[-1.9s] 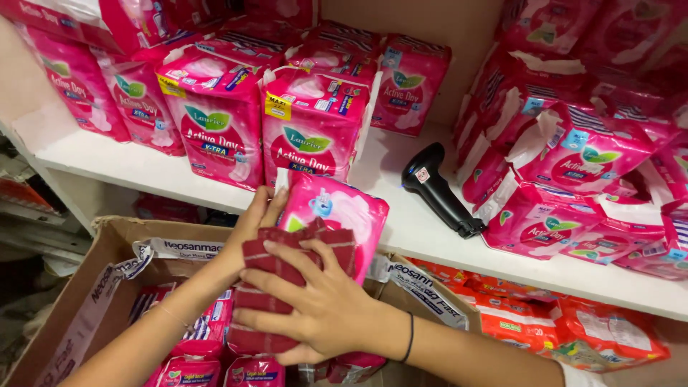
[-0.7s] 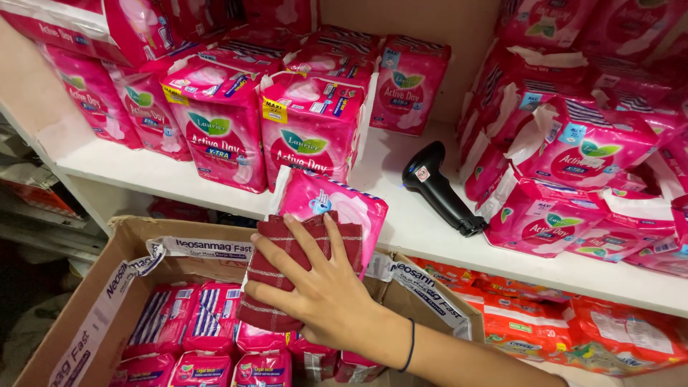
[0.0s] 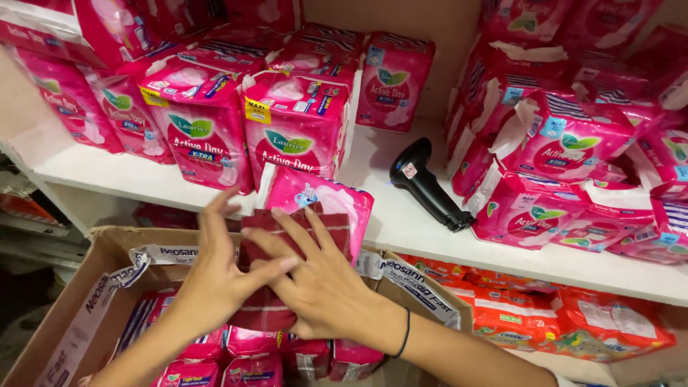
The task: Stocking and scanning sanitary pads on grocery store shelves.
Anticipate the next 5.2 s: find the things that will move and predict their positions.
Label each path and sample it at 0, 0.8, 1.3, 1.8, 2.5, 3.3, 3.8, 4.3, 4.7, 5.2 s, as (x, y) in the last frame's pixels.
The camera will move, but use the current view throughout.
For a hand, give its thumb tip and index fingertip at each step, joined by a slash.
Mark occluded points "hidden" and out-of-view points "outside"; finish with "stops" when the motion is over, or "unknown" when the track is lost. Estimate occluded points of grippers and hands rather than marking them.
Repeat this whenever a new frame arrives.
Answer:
pink Laurier sanitary pad pack: (310, 231) (316, 232) (318, 228) (317, 230) (314, 238) (313, 240) (318, 241) (322, 248) stops
dark red checked cloth: (288, 267) (283, 274) (276, 278) (278, 274) (337, 232) (320, 225) (342, 223) (350, 236) (338, 226) (322, 253)
left hand: (293, 268)/(240, 191) (267, 276)/(274, 221) (268, 252)/(275, 206) (272, 243)/(281, 208) (267, 228)/(275, 195) (268, 235)/(274, 199) (285, 251)/(279, 198) (295, 296)/(280, 199) (293, 305)/(278, 201) (290, 305)/(273, 206)
right hand: (304, 322)/(258, 267) (279, 344)/(236, 285) (278, 337)/(231, 277) (268, 338)/(230, 267) (285, 271)/(297, 210) (278, 255)/(287, 197) (293, 244)/(317, 190) (294, 264)/(300, 212) (296, 272)/(289, 218) (294, 300)/(273, 243)

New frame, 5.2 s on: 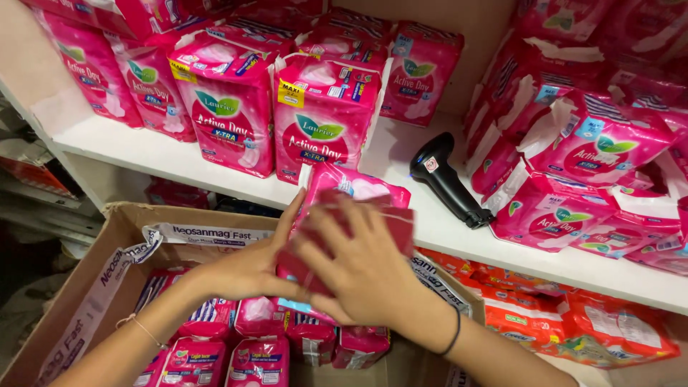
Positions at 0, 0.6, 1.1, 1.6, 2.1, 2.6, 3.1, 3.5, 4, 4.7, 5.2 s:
pink Laurier sanitary pad pack: (342, 239) (343, 251) (337, 246) (335, 245) (343, 251) (348, 254) (326, 276) (305, 263) (306, 283) (280, 283) (304, 299)
dark red checked cloth: (346, 245) (350, 213) (362, 208) (376, 222) (375, 226) (356, 214) (338, 255) (336, 245) (348, 226) (334, 262) (368, 255)
left hand: (309, 295)/(294, 195) (311, 287)/(295, 198) (311, 270)/(305, 190) (290, 225)/(299, 189) (299, 232)/(307, 188) (333, 252)/(307, 191) (349, 286)/(319, 210) (311, 299)/(286, 220) (326, 318)/(302, 234) (310, 314)/(283, 225) (316, 322)/(289, 203)
right hand: (315, 290)/(299, 232) (317, 242)/(312, 192) (328, 223)/(337, 182) (327, 236)/(345, 195) (326, 229)/(341, 191) (323, 211)/(333, 171) (328, 247)/(330, 207) (321, 254)/(322, 209) (333, 240)/(337, 201) (321, 350)/(306, 234) (341, 301)/(335, 215)

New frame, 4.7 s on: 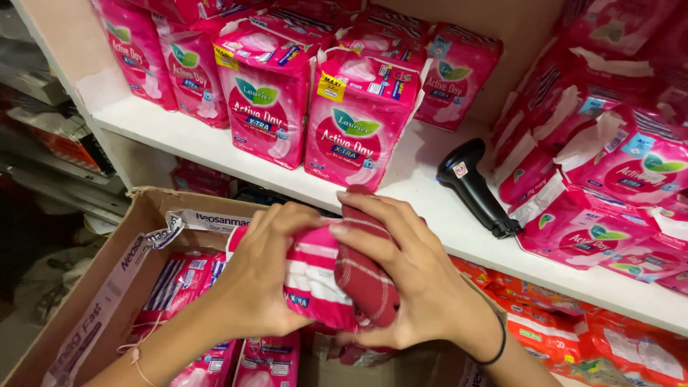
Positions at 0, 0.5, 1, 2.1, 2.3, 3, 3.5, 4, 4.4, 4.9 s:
pink Laurier sanitary pad pack: (310, 274) (329, 292) (333, 259) (346, 236) (346, 237) (353, 234) (354, 248) (334, 255) (346, 199) (318, 217)
dark red checked cloth: (368, 258) (397, 254) (426, 218) (403, 220) (387, 247) (361, 286) (410, 211) (377, 255) (424, 207) (395, 219)
left hand: (334, 308)/(317, 217) (340, 316)/(320, 195) (296, 271)/(272, 151) (332, 280)/(315, 198) (337, 278)/(320, 201) (322, 286)/(332, 219) (337, 293)/(344, 220) (330, 296)/(324, 208) (300, 287)/(299, 165) (312, 254)/(261, 165)
right hand: (347, 344)/(344, 227) (366, 297)/(365, 211) (389, 256)/(388, 188) (387, 237)/(381, 180) (370, 282)/(364, 205) (351, 354)/(332, 278) (407, 212)/(397, 181) (353, 314)/(352, 226) (391, 245)/(407, 162) (386, 246)/(383, 186)

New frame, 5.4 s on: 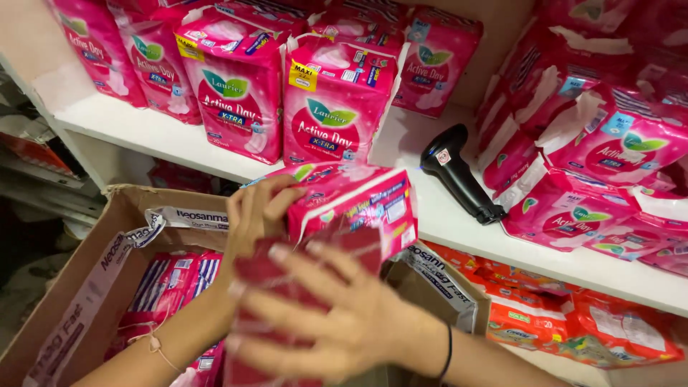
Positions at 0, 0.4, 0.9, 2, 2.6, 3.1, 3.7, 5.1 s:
pink Laurier sanitary pad pack: (339, 210) (334, 206) (337, 202) (346, 208) (355, 230) (363, 227) (372, 197) (321, 247)
dark red checked cloth: (301, 306) (363, 208) (387, 207) (375, 223) (388, 190) (395, 178) (347, 230) (431, 205)
left hand: (310, 240)/(293, 187) (319, 240)/(283, 176) (312, 249)/(305, 167) (359, 277)/(296, 184) (362, 292)/(304, 197) (361, 293)/(307, 194) (332, 226)/(307, 187) (239, 208)/(283, 237)
right hand: (276, 359)/(251, 322) (342, 271)/(343, 202) (363, 233)/(380, 186) (353, 249)/(353, 199) (362, 228)/(365, 174) (367, 212)/(379, 161) (339, 276)/(342, 208) (395, 253)/(397, 162)

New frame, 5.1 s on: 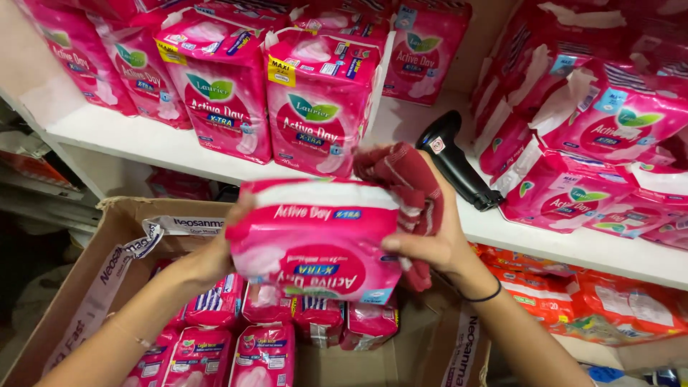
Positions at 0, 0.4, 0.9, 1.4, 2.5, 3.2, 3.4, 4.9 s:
pink Laurier sanitary pad pack: (317, 242) (301, 238) (310, 308) (226, 172) (162, 139) (191, 118) (281, 161) (268, 186)
dark red checked cloth: (409, 199) (388, 221) (326, 270) (386, 176) (410, 183) stops
black handheld barcode scanner: (453, 159) (453, 159) (453, 159) (453, 159) (383, 211) (358, 259) (410, 227) (334, 277)
left hand: (234, 206)/(282, 233) (274, 229)/(256, 160) (338, 315)/(316, 197) (197, 167)/(206, 138) (59, 142)/(125, 99) (196, 153)/(56, 123) (292, 221)/(190, 156) (240, 210)/(251, 158)
right hand: (388, 247)/(389, 151) (363, 251)/(379, 160) (330, 323)/(299, 255) (365, 199)/(377, 148) (393, 198)/(407, 165) (362, 255)/(368, 224) (386, 237)/(388, 215) (354, 286)/(348, 246)

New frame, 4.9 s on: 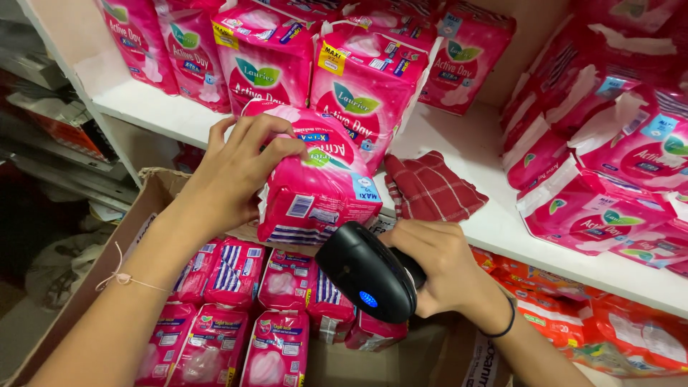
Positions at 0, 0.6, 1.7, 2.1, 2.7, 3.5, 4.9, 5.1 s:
pink Laurier sanitary pad pack: (312, 177) (315, 177) (382, 231) (365, 222) (559, 55) (466, 76) stops
black handheld barcode scanner: (371, 271) (481, 161) (488, 186) stops
left hand: (281, 198)/(302, 149) (265, 205)/(305, 154) (361, 266)/(370, 282) (354, 253)/(376, 274) (358, 261)/(407, 226) (406, 233)/(442, 194) (305, 307)/(318, 273) (251, 357)/(300, 332)
right hand: (387, 283)/(384, 244) (458, 178)/(508, 146) (437, 210)/(415, 194) (424, 269)/(400, 204) (541, 100)/(650, 41) (450, 85)/(482, 26) (355, 153)/(359, 140) (336, 358)/(319, 347)

